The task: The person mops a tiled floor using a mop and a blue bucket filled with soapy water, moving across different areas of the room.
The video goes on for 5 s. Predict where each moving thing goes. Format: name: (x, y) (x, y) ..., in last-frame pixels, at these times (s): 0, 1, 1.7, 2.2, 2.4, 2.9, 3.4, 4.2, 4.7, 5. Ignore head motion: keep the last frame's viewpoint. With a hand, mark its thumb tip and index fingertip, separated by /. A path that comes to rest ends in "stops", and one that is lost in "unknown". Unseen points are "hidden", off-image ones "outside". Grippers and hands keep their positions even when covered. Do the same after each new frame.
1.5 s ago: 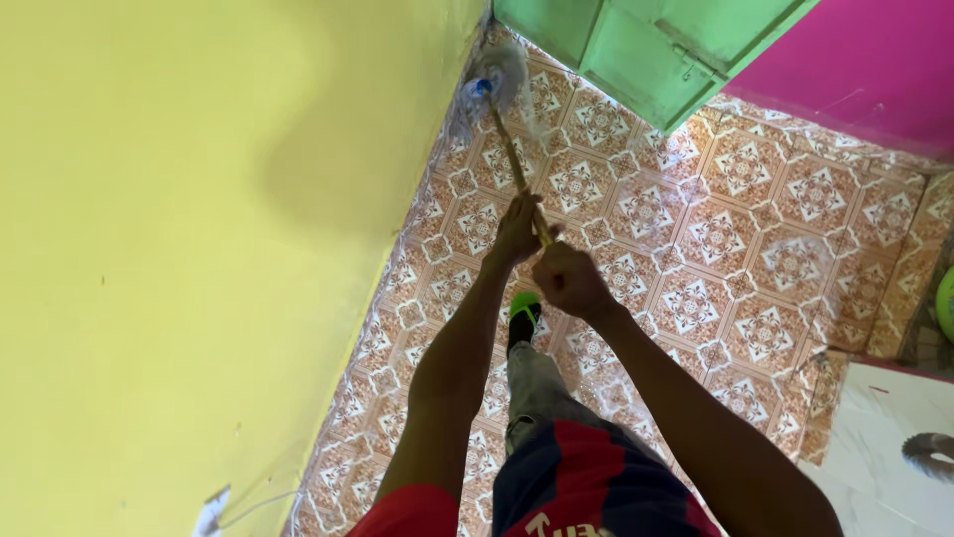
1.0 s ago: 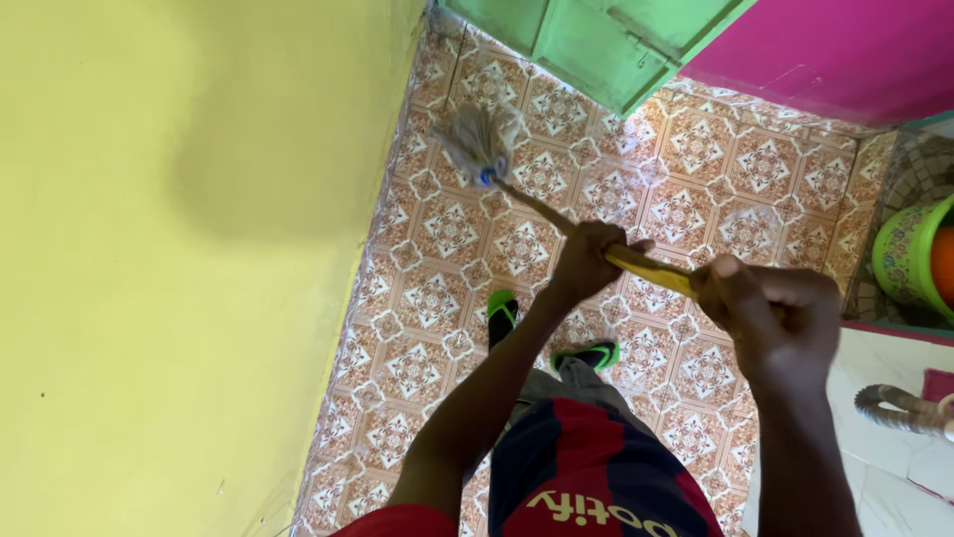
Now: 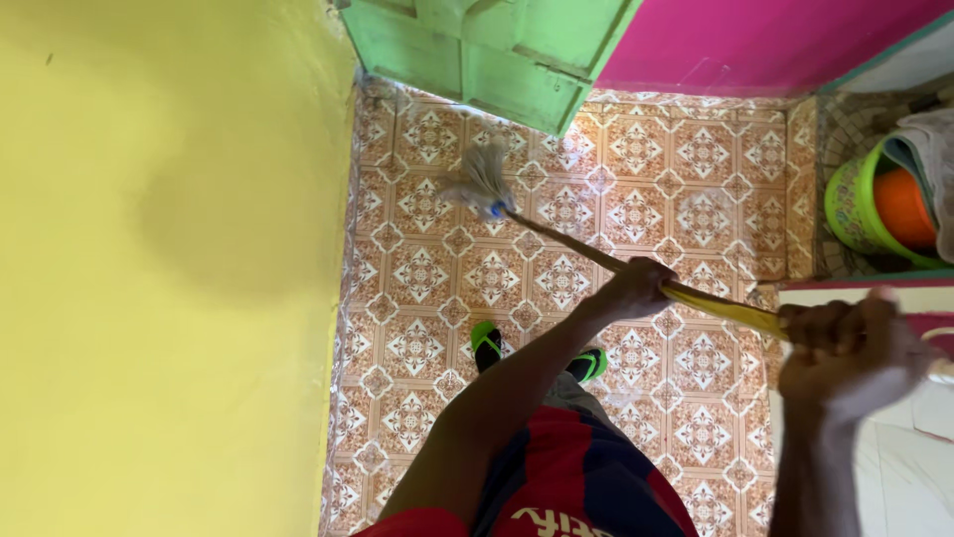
string mop with wooden handle: (596, 255) (731, 293) (849, 270) (945, 336) (931, 311) outside (915, 128) outside (888, 204) (833, 174)
left hand: (670, 299)/(669, 294) (783, 371)/(774, 369) (798, 330)/(788, 314) (881, 379)/(876, 385) (862, 353)/(852, 352) (943, 339)/(932, 338) (898, 208)/(890, 207) outside (922, 285)/(918, 286) (833, 252)/(839, 249)
right hand: (881, 315)/(837, 363) outside (832, 338)/(828, 364) outside (931, 362)/(913, 387) outside outside outside outside outside

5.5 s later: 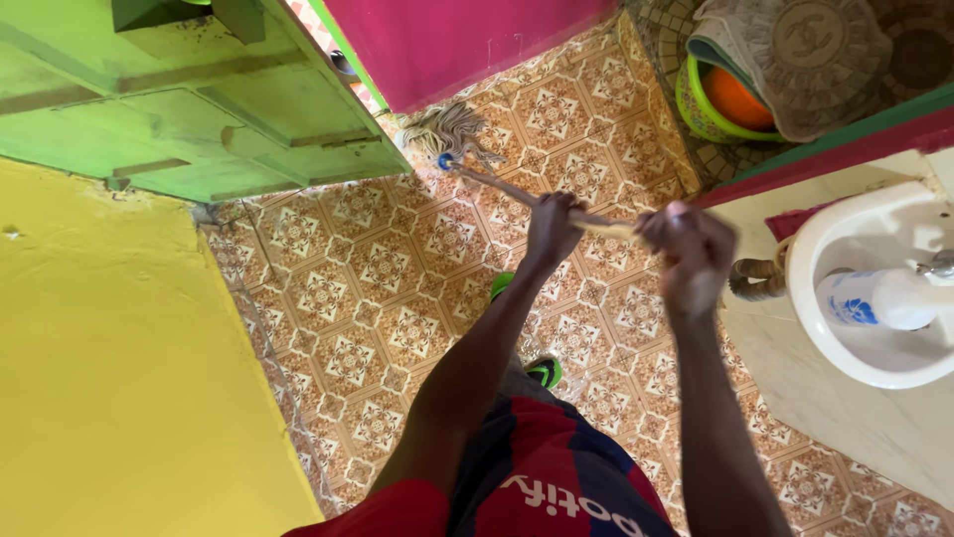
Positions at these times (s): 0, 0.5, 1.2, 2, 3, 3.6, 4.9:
string mop with wooden handle: (519, 194) (601, 114) (616, 218) (602, 325) (602, 381) (482, 423) outside
left hand: (584, 215)/(584, 213) (660, 163)/(649, 165) (689, 272)/(683, 270) (656, 346)/(657, 340) (677, 450)/(665, 443) (539, 465)/(524, 468) outside
right hand: (683, 219)/(673, 253) (683, 181)/(678, 209) (908, 308)/(869, 342) (844, 432)/(825, 475) outside outside outside

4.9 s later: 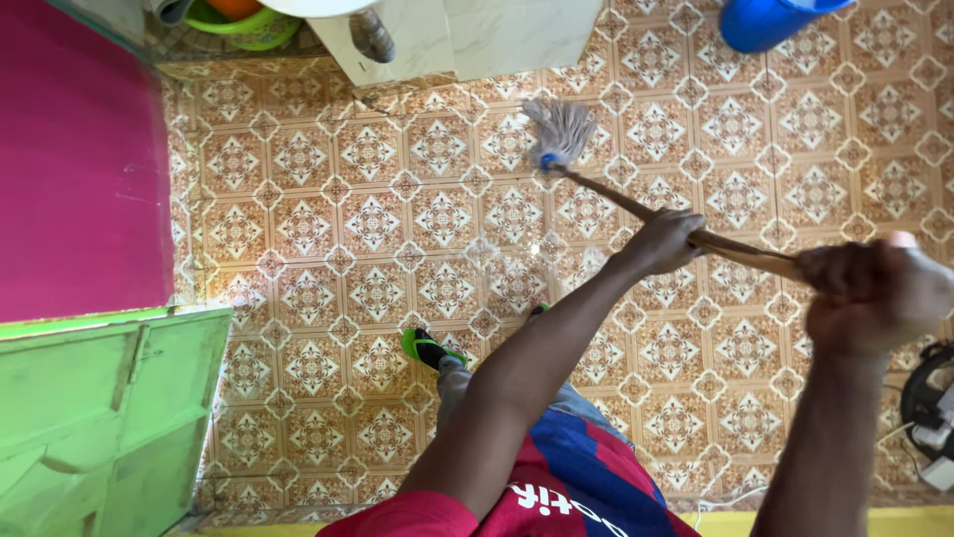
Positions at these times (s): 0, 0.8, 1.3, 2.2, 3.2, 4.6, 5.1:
string mop with wooden handle: (626, 203) (552, 252) (652, 241) (548, 399) (764, 436) (697, 483) (783, 532)
left hand: (711, 251)/(700, 250) (622, 268)/(614, 273) (715, 283)/(702, 289) (622, 413)/(620, 414) (840, 467)/(835, 474) (776, 448)/(764, 462) outside
right hand: (892, 256)/(858, 299) (777, 253)/(770, 292) (822, 339)/(792, 391) (813, 526)/(776, 536) outside outside outside

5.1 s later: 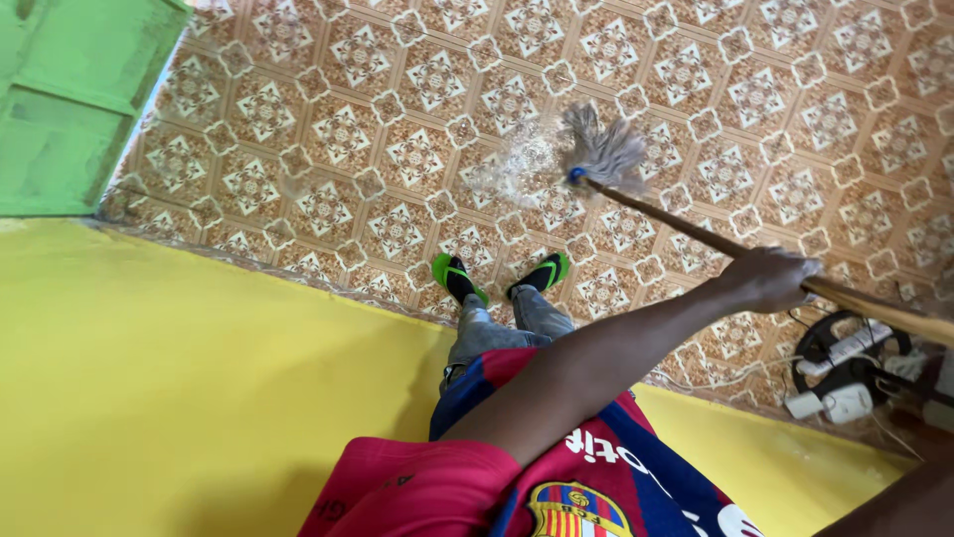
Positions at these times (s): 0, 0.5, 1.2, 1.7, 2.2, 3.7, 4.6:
string mop with wooden handle: (701, 236) (568, 242) (571, 193) (620, 219) (547, 203) (466, 340) (507, 160)
left hand: (807, 294)/(805, 291) (647, 293)/(643, 287) (663, 217)/(653, 224) (739, 250)/(731, 242) (614, 179)/(609, 193) (504, 288)/(497, 295) (501, 148)/(516, 160)
right hand: (952, 336)/(896, 357) (846, 346)/(825, 353) (869, 257)/(839, 296) (843, 268)/(797, 288) (792, 151)/(766, 188) (620, 359)/(641, 346) outside/(800, 20)

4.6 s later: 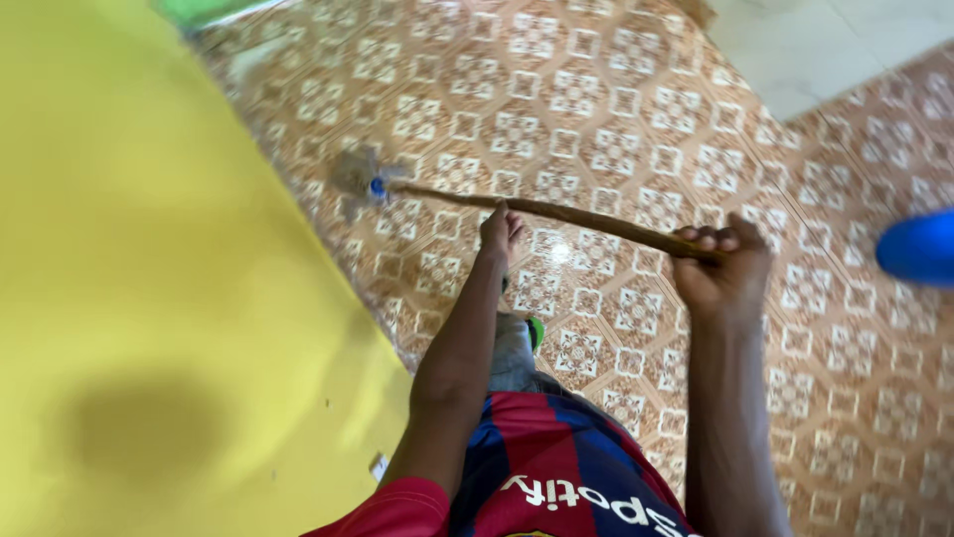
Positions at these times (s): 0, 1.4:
string mop with wooden handle: (492, 201) (775, 60)
left hand: (504, 199)/(509, 216) (780, 156)/(752, 166)
right hand: (738, 215)/(740, 242) outside/(878, 136)

